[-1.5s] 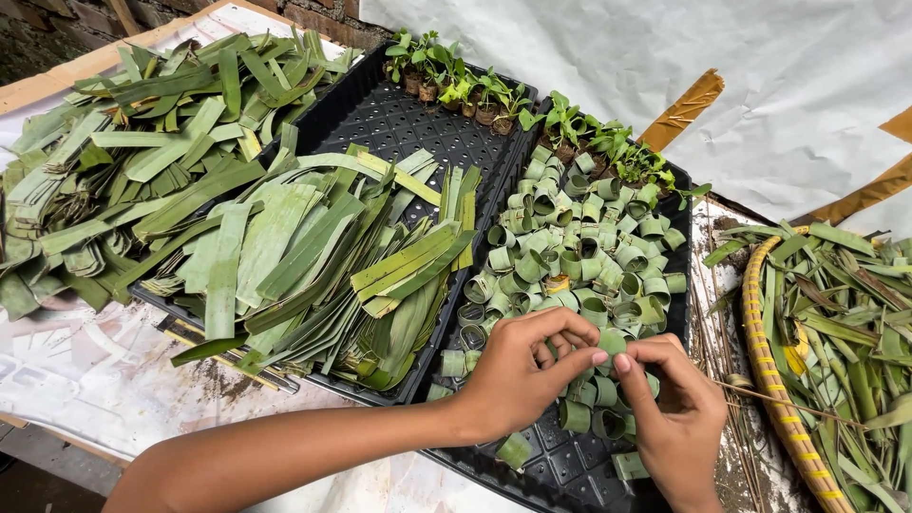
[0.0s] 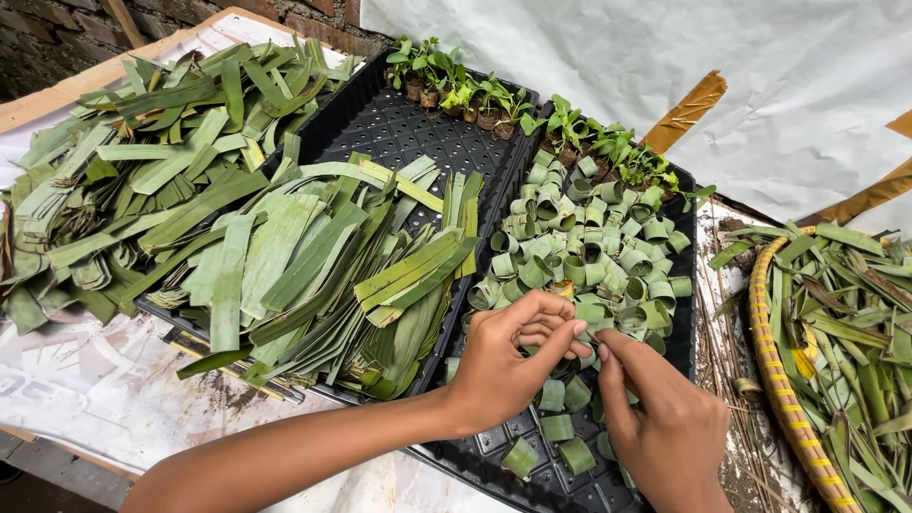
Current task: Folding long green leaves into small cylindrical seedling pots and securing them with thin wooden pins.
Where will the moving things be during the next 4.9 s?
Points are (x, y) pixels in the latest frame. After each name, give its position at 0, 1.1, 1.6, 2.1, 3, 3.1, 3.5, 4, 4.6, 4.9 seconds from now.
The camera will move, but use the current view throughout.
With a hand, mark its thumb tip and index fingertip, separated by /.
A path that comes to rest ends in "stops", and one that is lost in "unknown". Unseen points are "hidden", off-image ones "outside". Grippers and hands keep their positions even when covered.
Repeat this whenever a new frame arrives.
small rolled green leaf pot: (586, 336) hidden (579, 324) (573, 320) (571, 322) (571, 320) (576, 314) (574, 324) (606, 323) (607, 317)
left hand: (581, 332)/(578, 326) (578, 334)/(581, 332) (575, 313)/(577, 322) (565, 305)/(573, 315) (567, 306)/(566, 322) (565, 294)/(567, 318) (571, 315)/(573, 325) (576, 327)/(575, 334) (620, 331)/(617, 327) (627, 330)/(621, 336)
right hand: (610, 355)/(601, 343) (599, 343)/(599, 369) (604, 349)/(595, 333) (594, 346)/(588, 330) (586, 345)/(582, 335) (587, 344)/(584, 335) (588, 335)/(581, 337) (587, 338)/(579, 345) (623, 343)/(611, 349) (626, 335)/(613, 349)

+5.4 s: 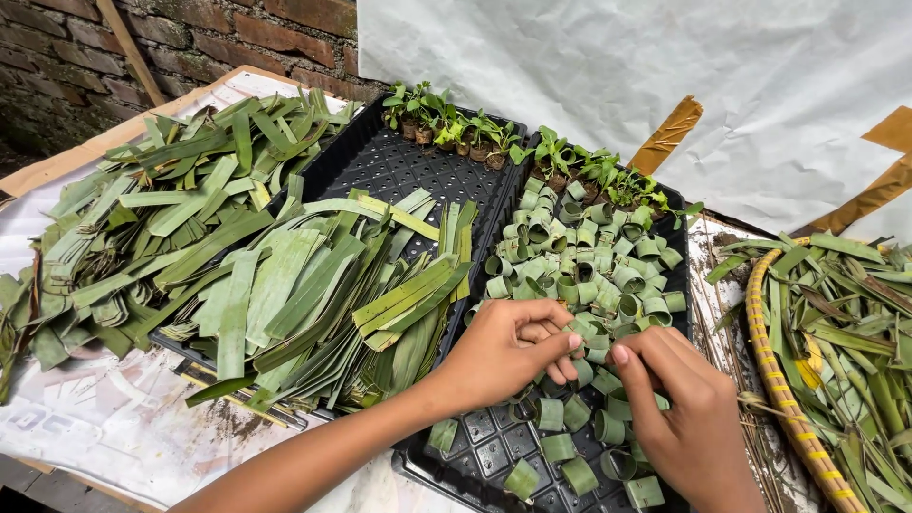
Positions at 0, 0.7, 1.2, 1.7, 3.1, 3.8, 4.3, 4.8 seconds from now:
small rolled green leaf pot: (577, 342) (535, 366) stops
green leaf strip: hidden hidden hidden (412, 283) (413, 295) (494, 303) (388, 274) (559, 342)
thin wooden stick: (764, 409) (717, 357) (686, 356) (642, 356) (626, 357) (690, 355) (662, 363) (732, 345)
left hand: (581, 342)/(582, 347) (462, 321)/(483, 315) (374, 329)/(378, 301) (381, 328)/(383, 304) (377, 299)/(374, 310) (468, 314)/(474, 328) (328, 290)/(356, 288) (553, 350)/(570, 353)
right hand: (620, 351)/(622, 371) (583, 380)/(580, 381) (512, 341)/(515, 336) (441, 305)/(438, 296) (458, 287)/(478, 209) (534, 296)/(533, 277) (443, 332)/(450, 257) (612, 300)/(602, 292)

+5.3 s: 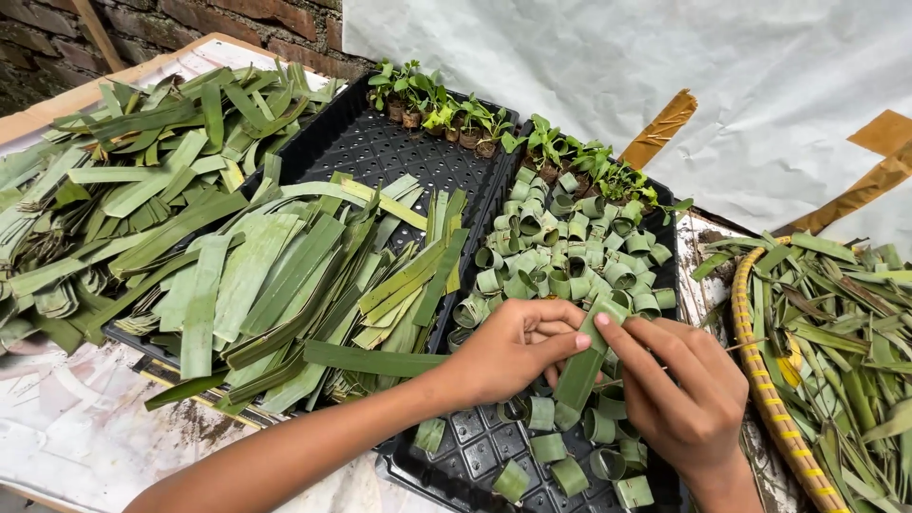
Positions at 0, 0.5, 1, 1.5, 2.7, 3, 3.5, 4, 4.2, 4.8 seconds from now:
green leaf strip: (589, 352) (567, 321) (570, 318) (584, 321) (549, 298) (553, 295) (569, 310) (572, 326) (572, 323) (574, 312)
thin wooden stick: (744, 345) (730, 334) (711, 337) (706, 339) (713, 358) (720, 357) (759, 443) hidden hidden hidden
left hand: (591, 340)/(595, 350) (554, 301)/(578, 292) (562, 310)/(576, 289) (569, 323)/(584, 304) (543, 296)/(546, 296) (548, 295)/(549, 298) (564, 312)/(566, 310) (568, 326)/(564, 317) (567, 331)/(566, 322) (565, 325)/(564, 314)
right hand: (633, 337)/(604, 320) (584, 338)/(584, 300) (565, 359)/(569, 312) (583, 341)/(590, 340) (578, 394)/(579, 378) (602, 362)/(596, 348) (591, 343)/(581, 327) (587, 339)/(581, 333) (593, 344)/(580, 341) (590, 343)/(584, 341)

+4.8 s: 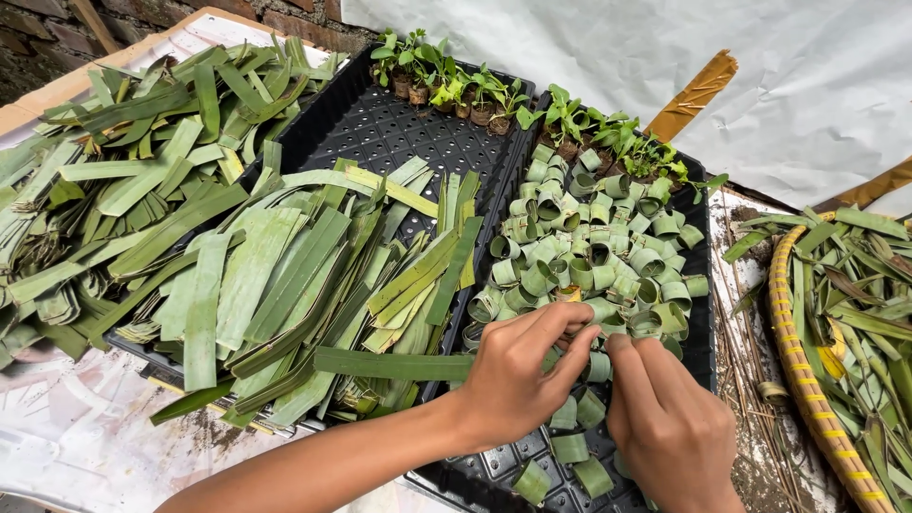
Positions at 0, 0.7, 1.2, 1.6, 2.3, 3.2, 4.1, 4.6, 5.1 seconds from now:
green leaf strip: (603, 316) (610, 317) (605, 320) (602, 326) (598, 330) (596, 332) (596, 327) (607, 327) (603, 337)
left hand: (593, 332)/(592, 320) (603, 348)/(608, 336) (592, 325)/(600, 326) (596, 316)/(600, 329) (593, 318)/(592, 334) (590, 315)/(594, 331) (589, 311)/(594, 326) (600, 334)/(607, 325) (602, 347)/(599, 346)

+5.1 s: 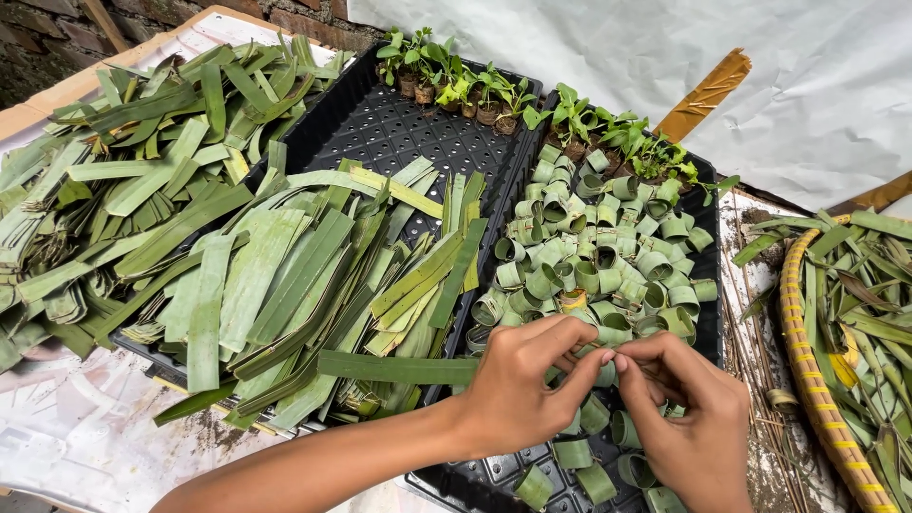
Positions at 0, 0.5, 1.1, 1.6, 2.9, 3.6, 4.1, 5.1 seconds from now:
green leaf strip: (607, 342) (619, 345) (576, 314) (587, 332) hidden hidden hidden hidden
thin wooden stick: hidden hidden hidden hidden hidden (707, 397) (694, 394) (555, 410)
left hand: (606, 353)/(602, 352) (621, 375)/(608, 381) (576, 311)/(583, 319) (590, 335)/(592, 342) (422, 295)/(428, 272) (375, 354)/(409, 330) (435, 343)/(452, 340) (354, 267)/(391, 236)
right hand: (619, 362)/(616, 368) (633, 373)/(631, 393) (642, 355)/(634, 359) (604, 352)/(601, 342) (643, 411)/(619, 384) (651, 416)/(666, 382) (557, 396)/(557, 370) (364, 482)/(355, 431)

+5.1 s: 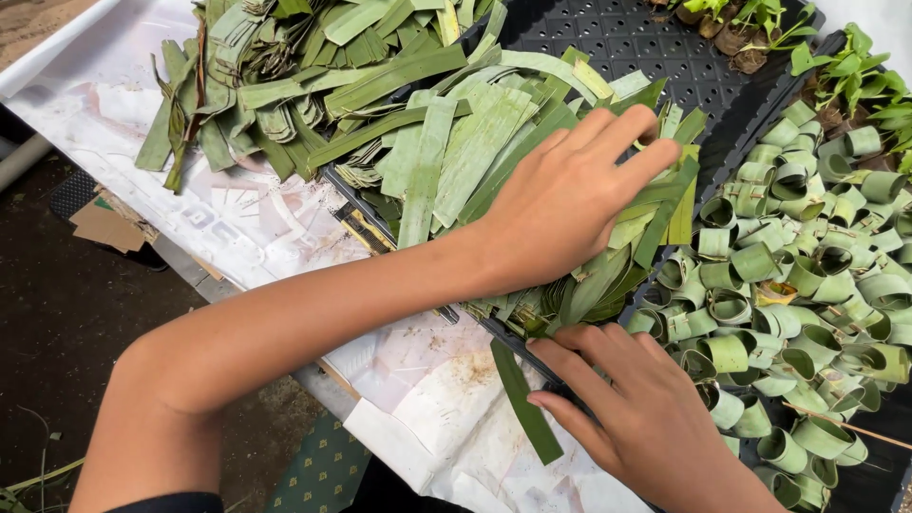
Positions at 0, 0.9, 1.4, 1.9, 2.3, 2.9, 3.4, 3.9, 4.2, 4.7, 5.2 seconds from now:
dark green leaf strip: (524, 400) (490, 421) (761, 354) outside outside outside outside outside outside outside outside
thin wooden stick: (846, 425) (846, 425) outside outside outside outside outside outside outside outside outside
left hand: (581, 181)/(655, 160) (597, 273)/(603, 276) (690, 346)/(691, 351) outside outside outside outside outside outside outside outside
right hand: (534, 400)/(534, 349) (531, 386)/(544, 377) (810, 363)/(838, 359) outside outside outside outside outside outside outside outside

